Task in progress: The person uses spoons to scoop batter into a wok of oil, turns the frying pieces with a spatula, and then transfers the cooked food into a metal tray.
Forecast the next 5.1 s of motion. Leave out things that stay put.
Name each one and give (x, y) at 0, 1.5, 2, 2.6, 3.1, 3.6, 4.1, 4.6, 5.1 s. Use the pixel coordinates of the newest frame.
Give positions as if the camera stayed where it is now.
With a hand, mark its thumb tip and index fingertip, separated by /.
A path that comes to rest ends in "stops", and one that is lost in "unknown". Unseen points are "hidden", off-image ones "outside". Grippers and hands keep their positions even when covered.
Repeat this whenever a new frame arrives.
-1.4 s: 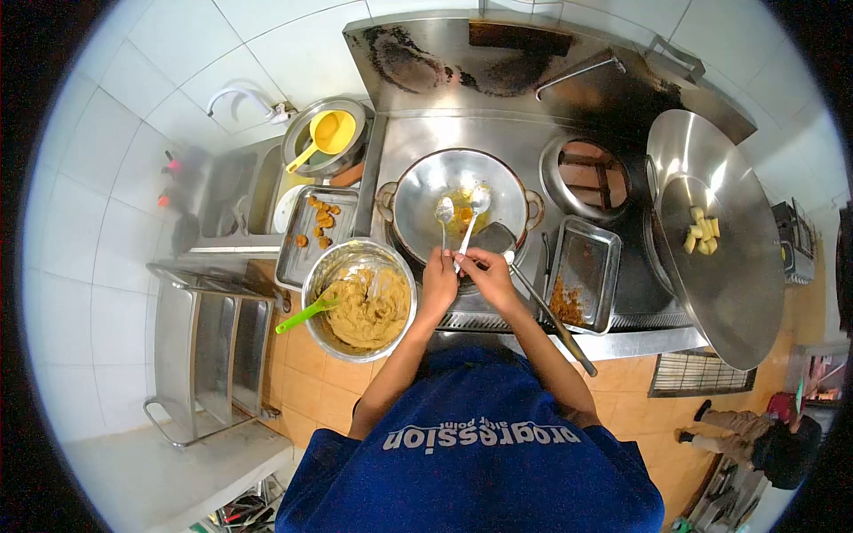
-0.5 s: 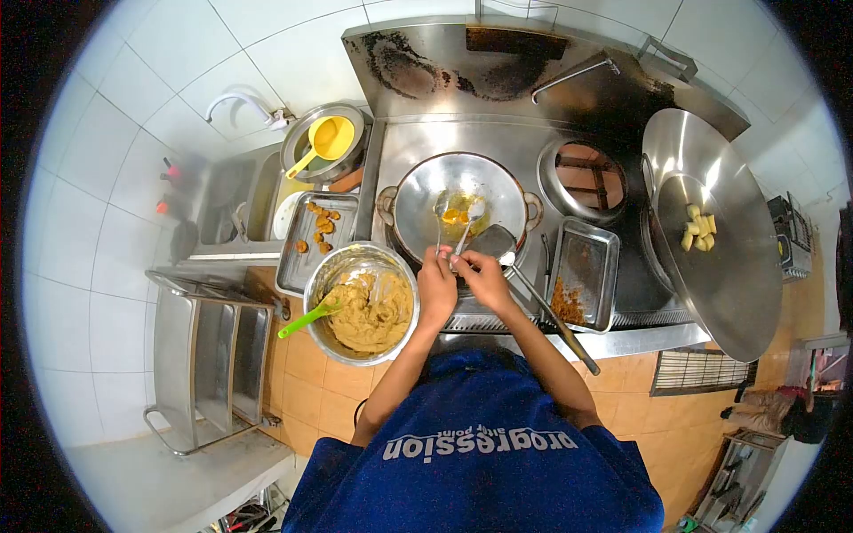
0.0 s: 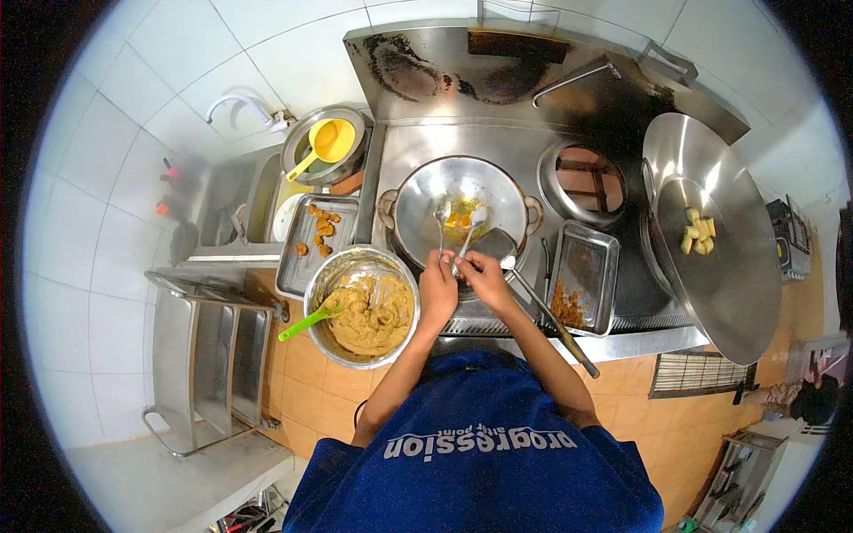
metal spoon: (441, 221) hidden (401, 200) (389, 209) (445, 228) (421, 230) (385, 219) (381, 225) (383, 213)
shiny metal spoon: (473, 227) hidden (434, 229) (431, 212) (482, 233) (477, 244) (433, 229) (428, 220) (431, 217)
left hand: (444, 253)/(448, 253) (414, 244)/(419, 240) (413, 270)/(415, 265) (403, 242)/(409, 243) (452, 259)/(454, 259) (425, 259)/(433, 267) (393, 251)/(400, 251) (396, 250)/(402, 253) (395, 241)/(402, 244)
right hand: (457, 257)/(458, 266) (234, 403)/(239, 374) (317, 457)/(324, 439) (407, 276)/(411, 278) (461, 260)/(458, 266) (445, 263)/(438, 273) (502, 297)/(511, 278) (554, 330)/(566, 316) (554, 331)/(561, 324)

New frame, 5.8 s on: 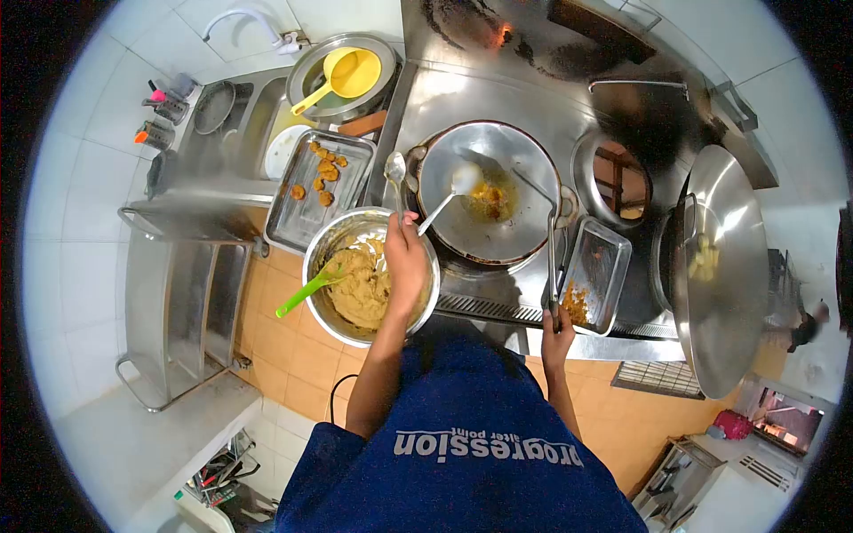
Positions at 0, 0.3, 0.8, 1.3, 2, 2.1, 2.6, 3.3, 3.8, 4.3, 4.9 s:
shiny metal spoon: (454, 191) (455, 194) (442, 182) (448, 184) (436, 185) stops
long metal spatula: (552, 260) (542, 256) (536, 235) (541, 241) (546, 248) (544, 248) (544, 249) (525, 270) (545, 257) (527, 269) (521, 277)
round fritter, browned: (490, 196) (490, 196) (490, 196) (490, 196) (490, 196) (490, 196) (490, 196) (490, 196) (490, 196) (474, 219) (473, 218)
left hand: (407, 216)/(414, 217) (405, 216)/(411, 216) (395, 210)/(402, 212) (402, 207)/(407, 206) (392, 210)/(397, 211) stops
right hand: (546, 309)/(551, 303) (538, 309)/(544, 301) (539, 292)/(543, 283) (541, 293)/(542, 287) (548, 296)/(556, 272) (547, 295)/(557, 273) (549, 297)/(559, 275) (545, 324)/(549, 300) (553, 307)/(559, 285) (538, 320)/(545, 298) (537, 336)/(541, 310)

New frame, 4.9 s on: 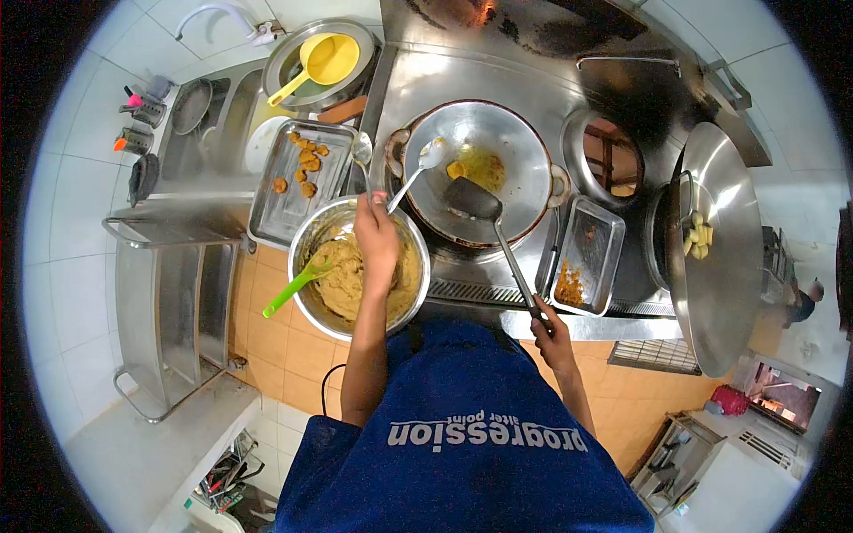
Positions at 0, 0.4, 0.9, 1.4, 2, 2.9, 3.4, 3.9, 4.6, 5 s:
long metal spatula: (513, 260) (521, 254) (546, 239) (520, 237) (527, 215) (549, 252) (522, 246) (517, 252) (516, 252) (535, 239)
round fritter, browned: (460, 201) (460, 200) (484, 176) (483, 172) stops
round fritter, golden: (456, 169) (456, 169) (456, 169) (458, 174) (462, 171) (462, 194) stops
right hand: (533, 320)/(536, 294) (535, 312)/(542, 286) (548, 295)/(554, 274) (528, 300)/(534, 267) (549, 267)/(546, 235) (570, 309)/(569, 277) (540, 303)/(538, 271) (541, 314)/(541, 284) (535, 317)/(540, 284) (545, 303)/(554, 272)

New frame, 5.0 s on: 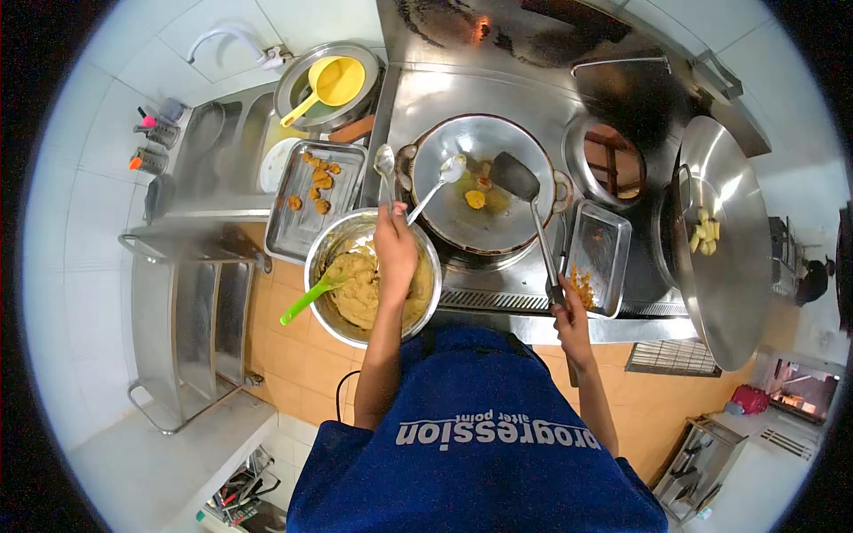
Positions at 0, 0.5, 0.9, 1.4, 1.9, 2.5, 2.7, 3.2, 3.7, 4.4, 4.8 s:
metal spoon: (385, 171) (382, 188) (366, 209) (374, 205) (388, 199) (371, 220) (376, 218) (413, 196) (441, 196) (423, 213) (410, 216)
shiny metal spoon: (443, 181) (436, 194) (422, 211) (433, 206) (444, 205) (429, 226) (433, 227) (471, 211) (495, 207) (477, 213) (466, 215)
long metal spatula: (542, 244) (544, 263) (542, 262) (556, 261) stops
left hand: (396, 206)/(402, 205) (391, 224)/(398, 221) (379, 246)/(387, 242) (389, 243)/(396, 240) (400, 238)/(407, 237) (384, 258)/(390, 255) (387, 258)/(394, 257) (420, 236)/(425, 234) (451, 233)/(457, 233) (439, 246)/(442, 249) (426, 251)/(433, 251)
right hand: (555, 304)/(562, 273) (553, 315)/(562, 300) (565, 306)/(572, 294) (578, 303)/(585, 292) (580, 305)/(595, 291) (494, 323)/(497, 321) (493, 315)/(490, 304) (501, 307)/(497, 298) (516, 306)/(509, 291) (543, 292)/(537, 283) (572, 283)/(574, 273)

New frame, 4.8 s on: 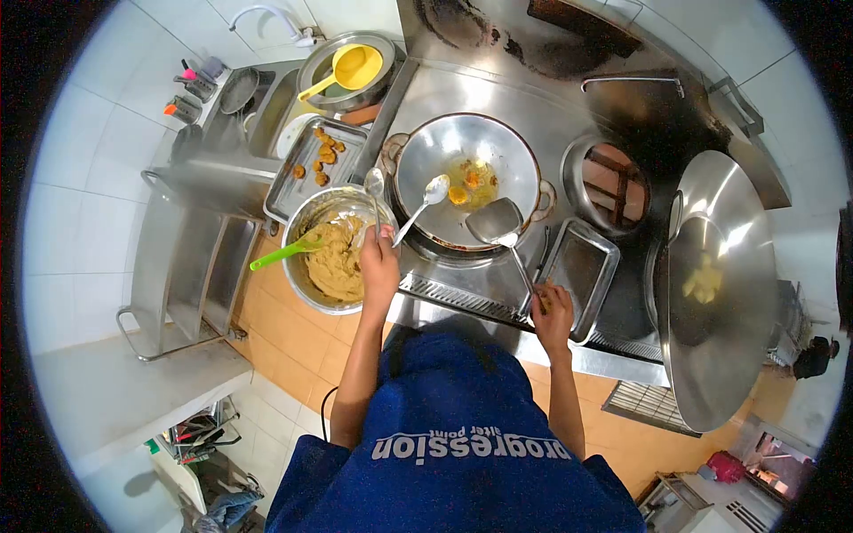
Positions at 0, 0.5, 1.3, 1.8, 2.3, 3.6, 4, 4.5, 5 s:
metal spoon: (375, 193) (356, 203) (361, 171) (346, 165) (345, 163) (355, 164) (367, 161) stops
shiny metal spoon: (428, 201) (409, 209) (411, 180) (393, 174) (388, 177) (396, 170) (407, 173) stops
long metal spatula: (524, 272) (523, 271) (531, 265) (520, 259) (519, 244) (518, 224) (512, 232) (507, 240) (503, 232)
left hand: (383, 228)/(391, 229) (367, 242)/(374, 242) (362, 205)/(372, 209) (351, 199)/(360, 201) (343, 197)/(353, 198) (357, 191)/(366, 195) (366, 190)/(374, 195) stops
right hand: (536, 295)/(540, 285) (534, 309)/(550, 296) (535, 314)/(546, 310) (510, 294)/(507, 309) (510, 277)/(512, 290) (516, 264)/(518, 273) (508, 274)/(513, 285) (500, 279)/(507, 285) (501, 266)/(497, 279)

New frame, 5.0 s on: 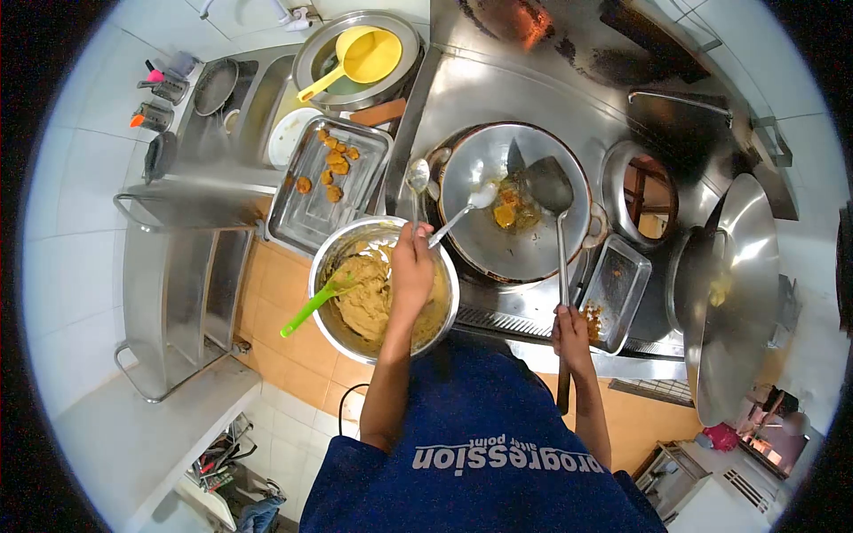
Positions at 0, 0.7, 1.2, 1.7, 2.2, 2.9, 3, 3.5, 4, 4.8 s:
metal spoon: (418, 187) (405, 189) (392, 197) (391, 198) (379, 196) (385, 195) (392, 195) (386, 195) (394, 193) (417, 212)
shiny metal spoon: (471, 207) (462, 207) (451, 213) (451, 213) (440, 205) (444, 204) (450, 206) (448, 208) (453, 206) (460, 233)
long metal spatula: (562, 266) (576, 274) (586, 274) (585, 264) (540, 287) (532, 300) (533, 302) (526, 311) (528, 308) (527, 304)
round fritter, browned: (508, 196) (508, 196) (508, 196) (508, 196) (473, 222) (475, 231) stops
left hand: (421, 227)/(429, 228) (410, 232)/(420, 234) (401, 241)/(410, 239) (400, 242)/(409, 242) (389, 238)/(400, 237) (394, 237)/(402, 234) (399, 239)/(408, 236) (395, 240)/(404, 237) (400, 240)/(409, 238) (416, 255)/(414, 255)
right hand: (562, 304)/(556, 316) (575, 305)/(567, 319) (587, 300)/(579, 306) (588, 291)/(585, 298) (550, 327)/(547, 336) (540, 346)/(546, 336) (540, 351)/(547, 340) stops

